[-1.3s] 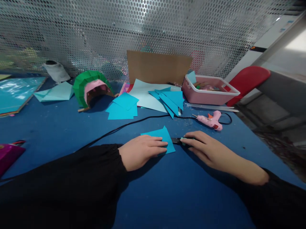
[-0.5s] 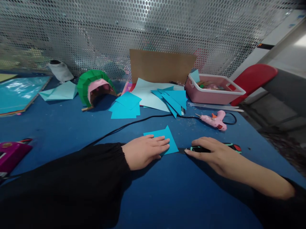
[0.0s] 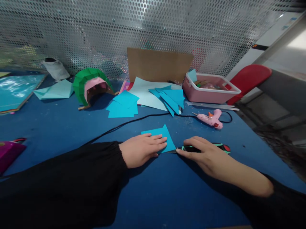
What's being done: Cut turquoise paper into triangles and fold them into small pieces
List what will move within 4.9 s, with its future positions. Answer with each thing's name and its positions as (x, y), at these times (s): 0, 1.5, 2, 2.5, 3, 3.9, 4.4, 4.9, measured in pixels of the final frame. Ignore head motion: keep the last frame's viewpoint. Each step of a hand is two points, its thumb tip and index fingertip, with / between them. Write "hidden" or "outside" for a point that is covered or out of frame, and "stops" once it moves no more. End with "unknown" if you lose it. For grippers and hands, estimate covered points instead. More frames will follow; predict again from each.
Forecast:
green and black utility knife: (201, 149) (190, 155) (187, 156) (213, 148) (223, 141) stops
creased turquoise paper: (161, 140) (159, 140) (160, 140) (159, 141) (159, 143) (164, 142) (162, 147) (161, 154)
flat turquoise paper square: hidden hidden hidden (157, 138) (156, 137) (123, 106) stops
left hand: (157, 153)/(168, 145) (149, 150)/(168, 147) (152, 150)/(168, 148) (157, 145)/(146, 129) (156, 150)/(149, 132) (165, 155)/(157, 129) (173, 160)/(167, 141) (162, 140)/(158, 139)
right hand: (194, 153)/(177, 152) (182, 158)/(164, 157) (182, 161)/(164, 160) (217, 150)/(204, 147) (185, 132)/(180, 130) (165, 135)/(173, 140) (168, 142)/(163, 142) (168, 150)/(164, 126)

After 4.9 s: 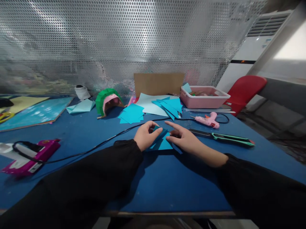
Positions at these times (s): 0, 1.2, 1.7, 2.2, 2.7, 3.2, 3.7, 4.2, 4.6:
creased turquoise paper: (163, 141) (159, 141) (162, 141) (163, 142) (166, 144) (166, 143) (166, 138) (165, 135) (164, 135)
left hand: (162, 128)/(159, 129) (159, 129)/(158, 128) (163, 139)/(160, 136) (167, 138)/(163, 130) (167, 139)/(164, 135) (166, 137)/(163, 133) (165, 132)/(163, 131) (163, 129)/(160, 127) (167, 138)/(159, 128)
right hand: (167, 137)/(164, 121) (177, 137)/(163, 136) (168, 135)/(173, 141) (169, 135)/(174, 138) (170, 135)/(175, 138) (169, 135)/(175, 138) (169, 132)/(171, 129) (167, 136)/(171, 140) (167, 137)/(174, 143)

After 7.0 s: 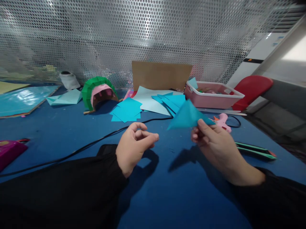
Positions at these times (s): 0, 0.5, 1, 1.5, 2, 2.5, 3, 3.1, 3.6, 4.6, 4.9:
creased turquoise paper: (188, 118) (173, 134) (175, 139) (172, 150) (164, 149) (170, 137) (171, 140) (171, 134) (169, 123) (174, 143) (169, 153)
left hand: (159, 134)/(147, 130) (175, 148)/(164, 136) (156, 121)/(153, 129) (172, 154)/(164, 142) (172, 157)/(167, 150) (164, 139)/(159, 137) (150, 133)/(151, 129) (151, 134)/(152, 127) (157, 125)/(148, 131) (174, 159)/(165, 145) (170, 164)/(168, 149)
right hand: (197, 120)/(198, 131) (184, 135)/(187, 145) (186, 131)/(190, 142) (179, 136)/(187, 149) (171, 168)/(167, 142) (182, 134)/(181, 135) (190, 135)/(187, 131) (190, 135)/(187, 127) (184, 131)/(187, 137) (175, 155)/(179, 155) (172, 157)/(174, 159)

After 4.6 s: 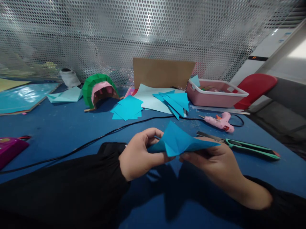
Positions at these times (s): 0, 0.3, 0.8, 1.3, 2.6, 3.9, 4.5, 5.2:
creased turquoise paper: (178, 141) (172, 152) (177, 146) (174, 145) (173, 149) (174, 150) stops
left hand: (177, 159)/(168, 144) (173, 164)/(171, 148) (172, 142)/(168, 139) (170, 150)/(174, 139) (173, 149)/(171, 147) (173, 146)/(170, 148) (174, 145)/(170, 150) (176, 156)/(165, 159)
right hand: (179, 154)/(183, 154) (175, 157)/(177, 158) (178, 151)/(180, 151) (180, 147)/(184, 148) (181, 144)/(190, 138) (181, 142)/(187, 136) (175, 155)/(178, 156) (176, 152)/(179, 161)

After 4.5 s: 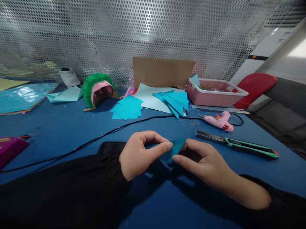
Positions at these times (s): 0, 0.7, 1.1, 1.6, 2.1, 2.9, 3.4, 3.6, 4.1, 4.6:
creased turquoise paper: (174, 149) (174, 151) (164, 138) (177, 150) (175, 159) (173, 148) (173, 151) (173, 152) (171, 147) (173, 154)
left hand: (173, 145)/(169, 149) (175, 156)/(165, 159) (169, 141)/(157, 150) (180, 157)/(173, 155) (176, 157)/(171, 162) (166, 138)/(167, 146) (169, 140)/(170, 140) (168, 140)/(168, 137) (173, 149)/(170, 135) (176, 159)/(175, 143)
right hand: (174, 155)/(178, 155) (175, 151)/(179, 160) (188, 132)/(190, 139) (182, 142)/(185, 151) (175, 151)/(180, 157) (183, 145)/(181, 146) (181, 151)/(177, 141) (178, 156)/(175, 147) (177, 145)/(179, 148) (174, 148)/(182, 153)

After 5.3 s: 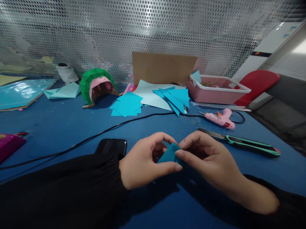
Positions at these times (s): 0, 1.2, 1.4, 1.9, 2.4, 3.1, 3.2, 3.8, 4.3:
creased turquoise paper: (171, 155) (170, 155) (170, 162) (174, 141) (171, 138) (174, 142) (173, 143) (173, 147) (171, 144)
left hand: (185, 168)/(176, 149) (181, 168)/(173, 153) (181, 177)/(174, 156) (172, 145)/(157, 138) (185, 155)/(173, 148) (175, 147)/(164, 145) (175, 148)/(164, 146) (175, 145)/(172, 146) (176, 143)/(168, 133)
right hand: (176, 151)/(184, 152) (178, 155)/(182, 161) (174, 157)/(177, 161) (184, 147)/(190, 155) (180, 148)/(185, 153) (180, 145)/(186, 151) (181, 145)/(186, 150) (186, 154)/(178, 157) (184, 157)/(175, 155)

